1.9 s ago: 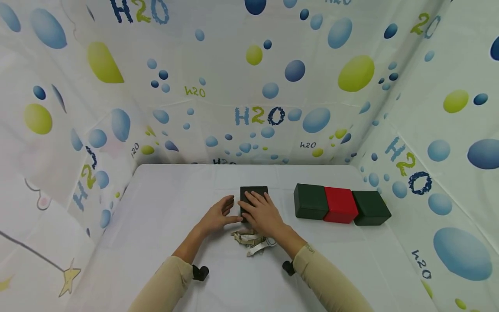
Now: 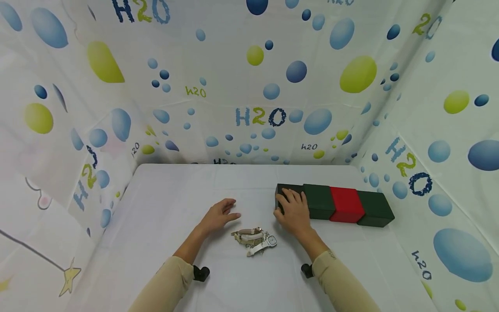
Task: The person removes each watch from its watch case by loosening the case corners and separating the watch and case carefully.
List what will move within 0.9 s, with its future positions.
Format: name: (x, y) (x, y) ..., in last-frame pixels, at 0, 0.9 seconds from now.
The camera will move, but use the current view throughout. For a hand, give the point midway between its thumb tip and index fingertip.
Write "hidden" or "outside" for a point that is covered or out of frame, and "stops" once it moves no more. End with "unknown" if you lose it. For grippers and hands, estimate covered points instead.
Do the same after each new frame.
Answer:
right hand: (271, 201) (261, 202)

